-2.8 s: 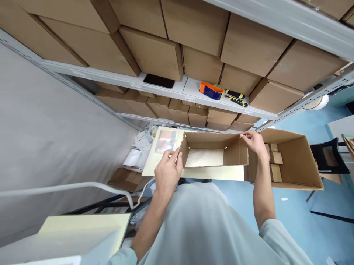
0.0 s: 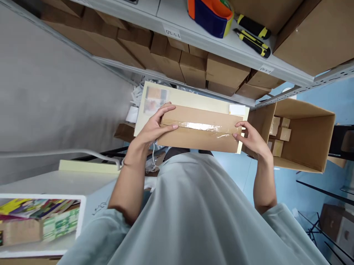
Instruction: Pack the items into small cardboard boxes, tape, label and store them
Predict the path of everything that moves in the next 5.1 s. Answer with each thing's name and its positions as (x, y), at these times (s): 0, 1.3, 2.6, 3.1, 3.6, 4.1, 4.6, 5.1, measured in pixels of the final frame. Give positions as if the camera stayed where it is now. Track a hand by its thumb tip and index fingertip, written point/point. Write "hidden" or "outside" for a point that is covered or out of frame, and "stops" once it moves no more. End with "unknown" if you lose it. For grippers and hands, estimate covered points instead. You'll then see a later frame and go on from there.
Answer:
narrow cardboard box with white label: (200, 130) (194, 133) (195, 138) stops
orange and blue tape dispenser: (210, 15) (210, 15) (203, 8) (171, 20) (152, 81) (93, 111) (128, 145) (206, 142)
left hand: (179, 126)/(176, 107) (175, 128)/(176, 112) (180, 27)/(189, 17) (141, 67)/(144, 58) (83, 121)/(87, 126) unknown
right hand: (233, 134)/(235, 128) (229, 135)/(237, 131) (211, 24)/(211, 18) (153, 42)/(165, 47) (70, 134)/(104, 115) (127, 130)/(134, 139) (146, 159)/(147, 161) (199, 156)/(215, 154)

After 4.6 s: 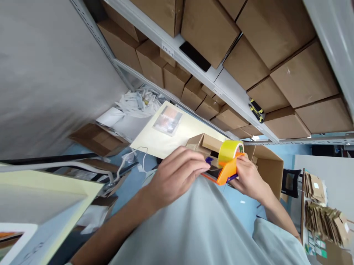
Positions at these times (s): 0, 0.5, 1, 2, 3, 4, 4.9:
narrow cardboard box with white label: (205, 146) (205, 146) (213, 152) (214, 149) (223, 156) (222, 158) (210, 156)
orange and blue tape dispenser: (224, 163) (238, 167) (231, 156) (227, 155) (231, 157) (277, 173) (263, 169)
left hand: (203, 165)/(209, 167) (194, 149)/(190, 153) (195, 145)/(193, 149) (194, 142)/(190, 146) (213, 172)/(218, 142) (217, 166)/(215, 140) (210, 165)/(215, 139)
right hand: (225, 173)/(225, 175) (240, 177)/(246, 176) (231, 161)/(236, 164) (226, 161)/(232, 165) (224, 161)/(234, 166) (272, 178)/(280, 183) (258, 172)/(259, 175)

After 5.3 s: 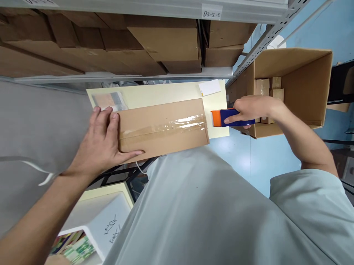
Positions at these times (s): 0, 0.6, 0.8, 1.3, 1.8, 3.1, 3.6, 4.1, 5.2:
narrow cardboard box with white label: (163, 130) (156, 131) (125, 141) (118, 152) (113, 151) (158, 129) (153, 132) (161, 131) (113, 118)
orange and blue tape dispenser: (232, 118) (236, 97) (209, 68) outside outside outside stops
left hand: (145, 154)/(118, 112) (158, 156)/(141, 110) (168, 143)/(138, 83) unknown
right hand: (222, 119)/(239, 120) (225, 106)/(241, 103) (197, 80)/(213, 69) outside outside (186, 107)/(203, 83) (179, 117)/(204, 86) (183, 121)/(208, 95) (168, 157)/(191, 130)

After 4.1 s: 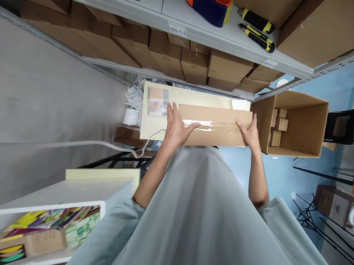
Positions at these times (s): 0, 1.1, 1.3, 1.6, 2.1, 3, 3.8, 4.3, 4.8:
narrow cardboard box with white label: (215, 126) (202, 108) (203, 115) (206, 99) (202, 111) (209, 104) (215, 101) stops
left hand: (201, 123)/(177, 100) (160, 119)/(159, 110) (170, 124)/(168, 119) (177, 122)/(171, 112) (178, 128)/(173, 120) unknown
right hand: (237, 122)/(253, 110) (224, 144)/(241, 130) (221, 146)/(235, 134) (222, 136)/(231, 128) (216, 138)/(223, 133) (243, 116)/(235, 111) (252, 103)/(247, 98) (153, 105)/(162, 104) (149, 97)/(153, 100)

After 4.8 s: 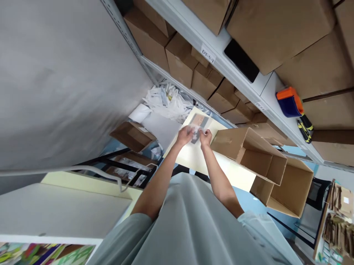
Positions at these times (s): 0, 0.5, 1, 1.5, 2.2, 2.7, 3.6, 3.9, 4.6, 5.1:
narrow cardboard box with white label: (250, 154) (250, 154) (250, 154) (250, 154) (250, 154) (250, 154) (255, 159) (245, 158) (243, 160) (242, 160)
translucent plastic packet with orange item: (197, 129) (223, 170) (280, 200) (338, 244) outside (285, 189) (342, 238) stops
left hand: (193, 130)/(191, 127) (214, 155)/(212, 151) (267, 174)/(256, 165) (286, 204)/(303, 206) (301, 183)/(298, 179) (249, 160)/(250, 159) (239, 158)/(239, 156) (228, 157)/(227, 154) (223, 169)/(226, 160) (230, 169)/(227, 165)
right hand: (200, 128)/(202, 132) (235, 175)/(229, 168) (286, 200)/(268, 191) (300, 216)/(287, 210) (322, 197)/(304, 187) (257, 164)/(252, 163) (285, 182)/(279, 189) (272, 181)/(268, 187) (277, 158)/(271, 156) (274, 158)/(266, 157)

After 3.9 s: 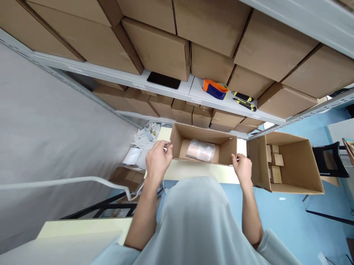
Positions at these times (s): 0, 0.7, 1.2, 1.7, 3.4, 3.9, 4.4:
narrow cardboard box with white label: (203, 146) (200, 148) (199, 148) (200, 152) (208, 148) (203, 150) (165, 176)
left hand: (170, 147)/(171, 145) (169, 158)/(173, 151) (184, 158)/(186, 158) (189, 144)/(173, 137) (188, 145)/(184, 133) (189, 146)/(184, 136) (202, 118)/(205, 106)
right hand: (233, 155)/(233, 162) (229, 133)/(228, 135) (224, 134)/(223, 137) (225, 150)/(223, 149) unknown

